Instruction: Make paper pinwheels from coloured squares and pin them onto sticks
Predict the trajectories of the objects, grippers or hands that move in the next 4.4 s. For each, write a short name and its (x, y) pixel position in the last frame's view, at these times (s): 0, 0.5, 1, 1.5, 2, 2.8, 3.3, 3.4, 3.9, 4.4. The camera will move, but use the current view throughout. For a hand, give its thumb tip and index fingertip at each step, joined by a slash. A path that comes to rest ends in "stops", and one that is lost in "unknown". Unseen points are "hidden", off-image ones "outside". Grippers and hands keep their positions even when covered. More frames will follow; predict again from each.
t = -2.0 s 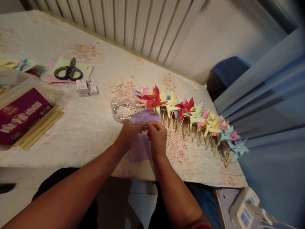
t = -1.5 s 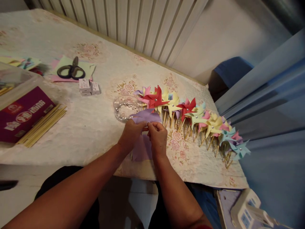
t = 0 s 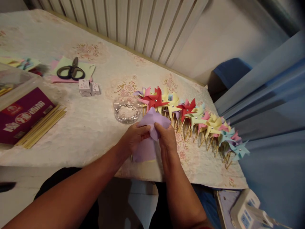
purple paper pinwheel: (153, 122) (151, 122) (149, 121) (142, 116) (144, 116) (149, 117) (148, 117) (148, 117) (148, 117) (153, 127)
left hand: (154, 127)/(153, 123) (153, 126)/(150, 127) (151, 125)/(150, 127) (144, 118)/(143, 121) (146, 120)/(141, 124) (150, 123)/(147, 126) (149, 124)/(146, 127) (149, 124)/(146, 126) (149, 124)/(146, 128) (152, 131)/(151, 133)
right hand: (155, 122)/(156, 120) (152, 123)/(152, 121) (152, 123)/(152, 122) (161, 127)/(159, 126) (152, 130)/(146, 127) (152, 126)/(151, 131) (151, 126)/(151, 131) (151, 126)/(151, 131) (151, 126)/(150, 131) (159, 127)/(158, 126)

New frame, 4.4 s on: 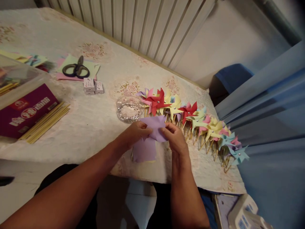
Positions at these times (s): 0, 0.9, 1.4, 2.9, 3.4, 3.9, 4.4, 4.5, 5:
purple paper pinwheel: (155, 128) (162, 124) (158, 124) (152, 118) (153, 118) (154, 118) (153, 119) (153, 119) (156, 126)
left hand: (154, 132)/(153, 133) (153, 122)/(155, 124) (156, 127)/(155, 127) (150, 123)/(148, 124) (150, 124)/(146, 129) (151, 125)/(147, 130) (153, 125)/(150, 127) (153, 125)/(150, 128) (154, 128)/(153, 128)
right hand: (161, 128)/(160, 127) (159, 125)/(159, 126) (155, 125)/(155, 128) (153, 127)/(152, 130) (152, 127)/(152, 131) (154, 126)/(153, 132) (153, 126)/(152, 131) (152, 126)/(152, 132) (165, 124)/(163, 125)

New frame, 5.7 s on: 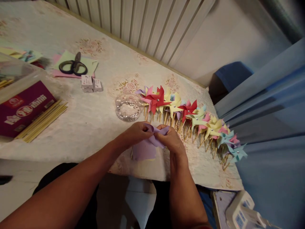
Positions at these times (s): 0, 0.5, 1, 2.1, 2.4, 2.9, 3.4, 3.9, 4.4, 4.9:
purple paper pinwheel: (156, 134) (156, 127) (158, 124) (146, 120) (148, 120) (151, 119) (151, 120) (150, 119) (150, 119) (145, 118)
left hand: (153, 135)/(149, 136) (155, 124)/(153, 128) (156, 126)/(157, 125) (146, 117)/(142, 121) (149, 119)/(143, 123) (151, 123)/(144, 128) (153, 124)/(146, 128) (152, 124)/(145, 129) (152, 124)/(146, 128) (147, 119)/(146, 121)
right hand: (155, 134)/(156, 135) (157, 126)/(159, 128) (158, 123)/(160, 125) (156, 131)/(154, 126) (152, 130)/(148, 128) (152, 126)/(152, 131) (154, 125)/(154, 132) (153, 126)/(153, 132) (152, 126)/(152, 131) (166, 133)/(166, 132)

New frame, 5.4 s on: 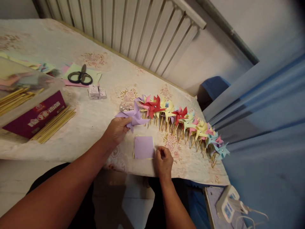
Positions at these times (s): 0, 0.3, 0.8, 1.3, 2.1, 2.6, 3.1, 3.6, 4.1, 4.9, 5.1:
purple paper pinwheel: (134, 118) (125, 113) (110, 109) (141, 128) (142, 135) (143, 133) (144, 134) (147, 133) (148, 131) (147, 127) (149, 125)
left hand: (134, 118)/(133, 119) (125, 114)/(124, 114) (112, 109)/(109, 110) (141, 128)/(142, 127) (140, 132)/(142, 132) (141, 131)/(143, 131) (143, 131)/(143, 132) (144, 131)/(145, 131) (146, 130)/(148, 131) (148, 127)/(150, 125) (149, 125)/(150, 124)
right hand: (158, 151)/(157, 149) (149, 150)/(146, 147) (143, 150)/(140, 150) (152, 139)/(151, 141) unknown

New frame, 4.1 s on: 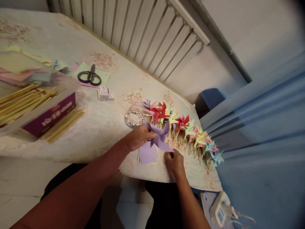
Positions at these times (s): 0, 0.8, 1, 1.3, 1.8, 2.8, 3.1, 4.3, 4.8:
purple paper pinwheel: (159, 137) (158, 133) stops
small silver thumbtack: hidden hidden hidden hidden hidden hidden hidden (172, 142) (157, 135)
left hand: (158, 136)/(158, 137) (159, 133)/(160, 131) (159, 132)/(159, 130) (160, 132)/(159, 129) (158, 131)/(159, 129) (157, 132)/(157, 132) (157, 132)/(155, 134) (158, 133)/(156, 134) unknown
right hand: (168, 152)/(167, 154) (168, 158)/(166, 153) (169, 158)/(165, 155) (168, 157)/(164, 156) (168, 157)/(163, 156) (170, 153)/(166, 155) (165, 152)/(162, 154) (173, 143)/(171, 145) (160, 136)/(158, 138)

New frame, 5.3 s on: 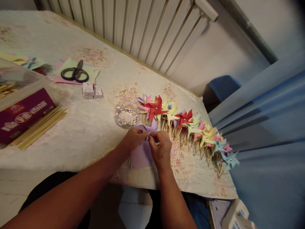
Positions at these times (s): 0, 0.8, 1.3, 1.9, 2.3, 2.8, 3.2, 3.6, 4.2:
left hand: (152, 135)/(146, 138) (150, 136)/(144, 139) (147, 135)/(145, 139) stops

